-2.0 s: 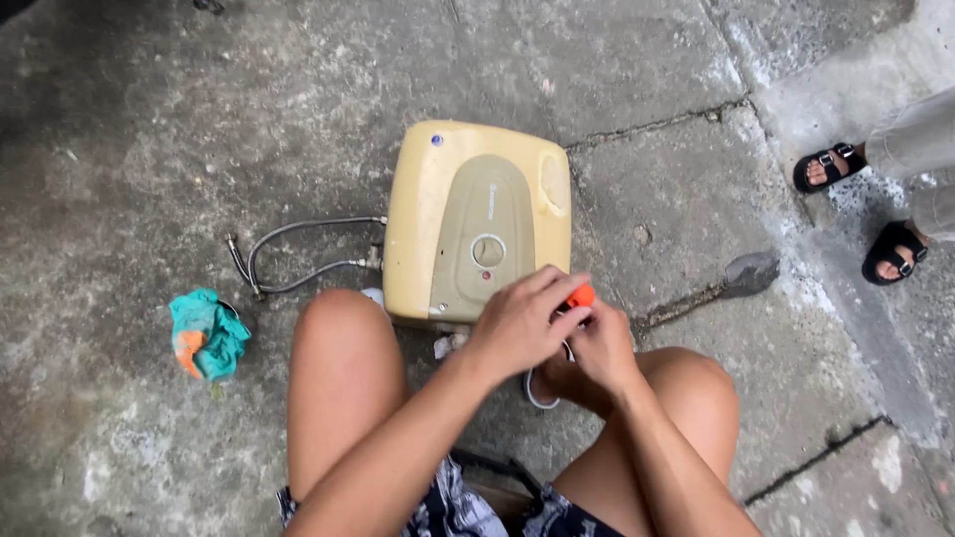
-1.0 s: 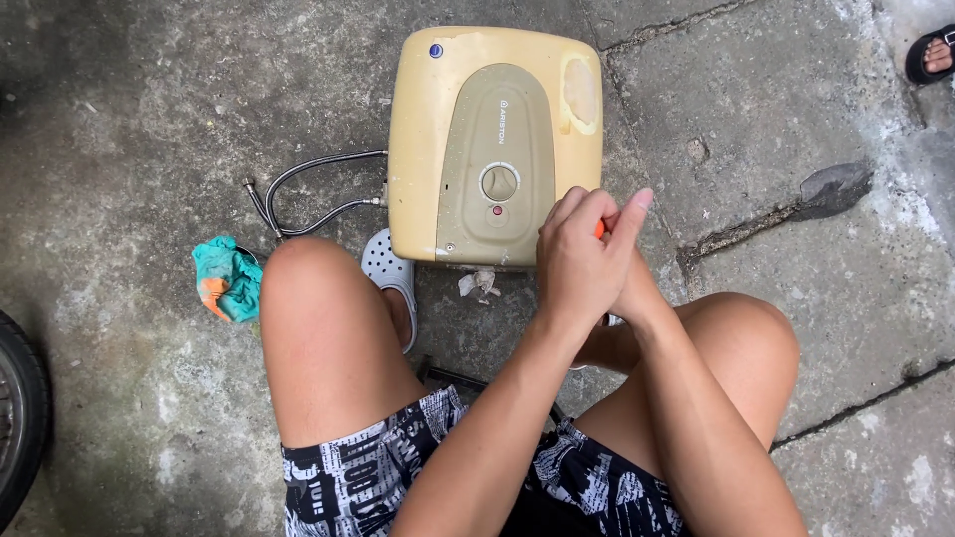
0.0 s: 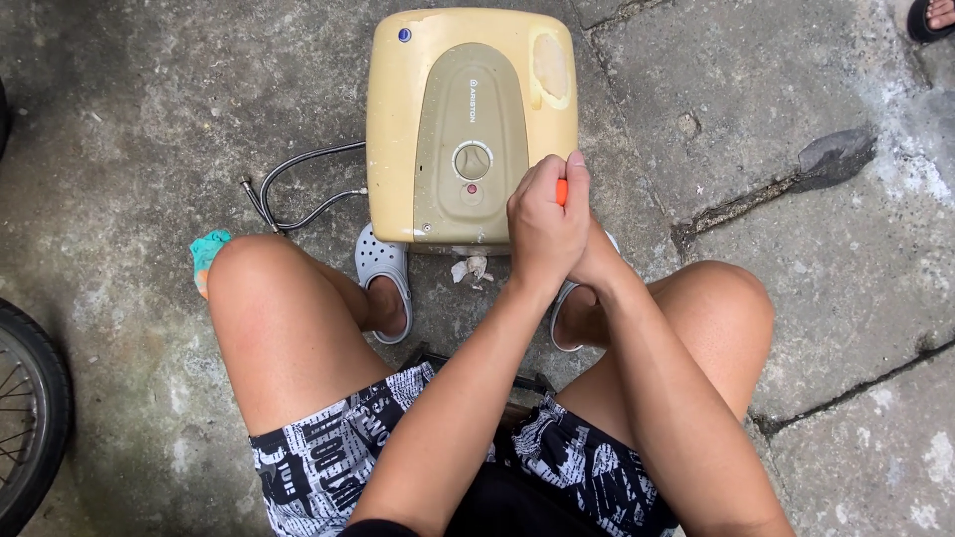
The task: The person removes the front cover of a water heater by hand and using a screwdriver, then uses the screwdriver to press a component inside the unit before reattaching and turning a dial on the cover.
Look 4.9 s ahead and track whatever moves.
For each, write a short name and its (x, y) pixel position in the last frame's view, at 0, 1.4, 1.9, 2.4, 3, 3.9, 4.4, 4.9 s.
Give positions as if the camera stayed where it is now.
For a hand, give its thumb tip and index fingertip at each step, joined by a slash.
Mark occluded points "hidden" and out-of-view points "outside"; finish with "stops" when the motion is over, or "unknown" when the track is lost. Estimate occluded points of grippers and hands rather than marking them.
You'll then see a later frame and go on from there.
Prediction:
left hand: (575, 162)/(567, 196) (558, 160)/(555, 198) (575, 179)/(544, 194) (553, 152)/(551, 193) (575, 171)/(547, 192) (572, 189)/(541, 190) (572, 200)/(543, 201) (585, 192)/(557, 201)
right hand: (532, 230)/(538, 203) (537, 261)/(533, 238) (576, 275)/(570, 253) (575, 285)/(567, 266) (534, 234)/(522, 212) (530, 233)/(527, 212) (522, 228)/(526, 221) (533, 225)/(528, 201)

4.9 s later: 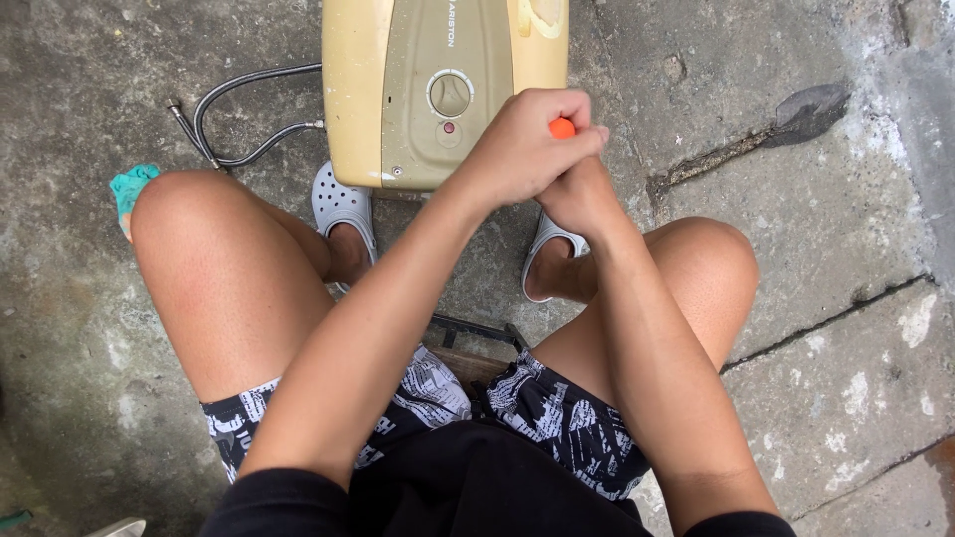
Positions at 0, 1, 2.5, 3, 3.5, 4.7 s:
orange and blue screwdriver: (560, 130) (543, 126) (543, 139) (554, 130) outside outside
left hand: (594, 136)/(562, 145) (588, 136)/(559, 158) (584, 139)/(557, 149) (514, 119)/(514, 57) outside outside
right hand: (524, 171)/(521, 143) (514, 176)/(517, 157) (533, 167)/(540, 180) (498, 129)/(501, 142) (442, 127)/(455, 137) (449, 91)/(460, 90)

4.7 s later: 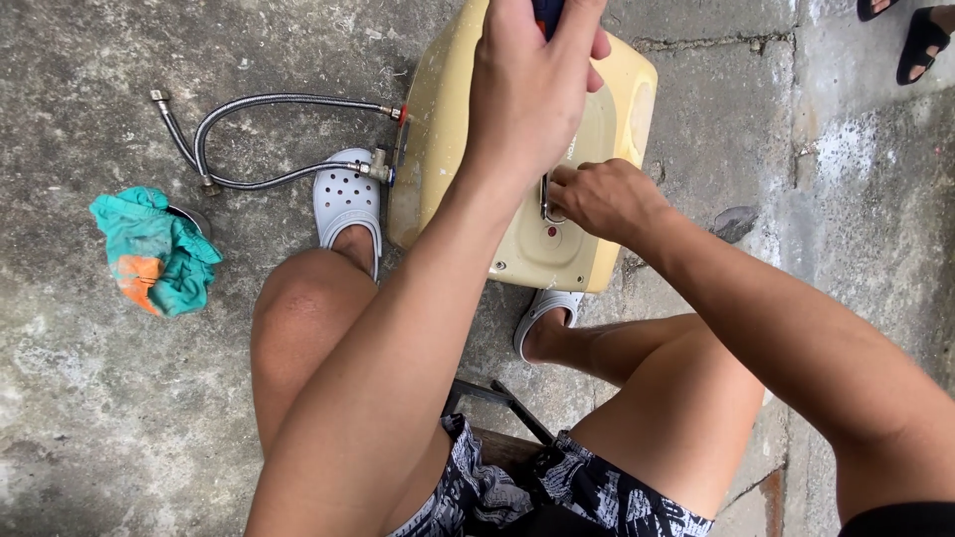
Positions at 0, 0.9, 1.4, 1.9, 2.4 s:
orange and blue screwdriver: (546, 30) (870, 193) (920, 204) (875, 180) hidden
left hand: outside/(588, 19) (567, 221)/(560, 198) (567, 221)/(549, 195) (579, 211)/(546, 198) (574, 192)/(545, 203)
right hand: (563, 201)/(570, 201) (838, 206)/(815, 228) (898, 214)/(873, 232) (853, 200)/(835, 194) (787, 213)/(816, 240)

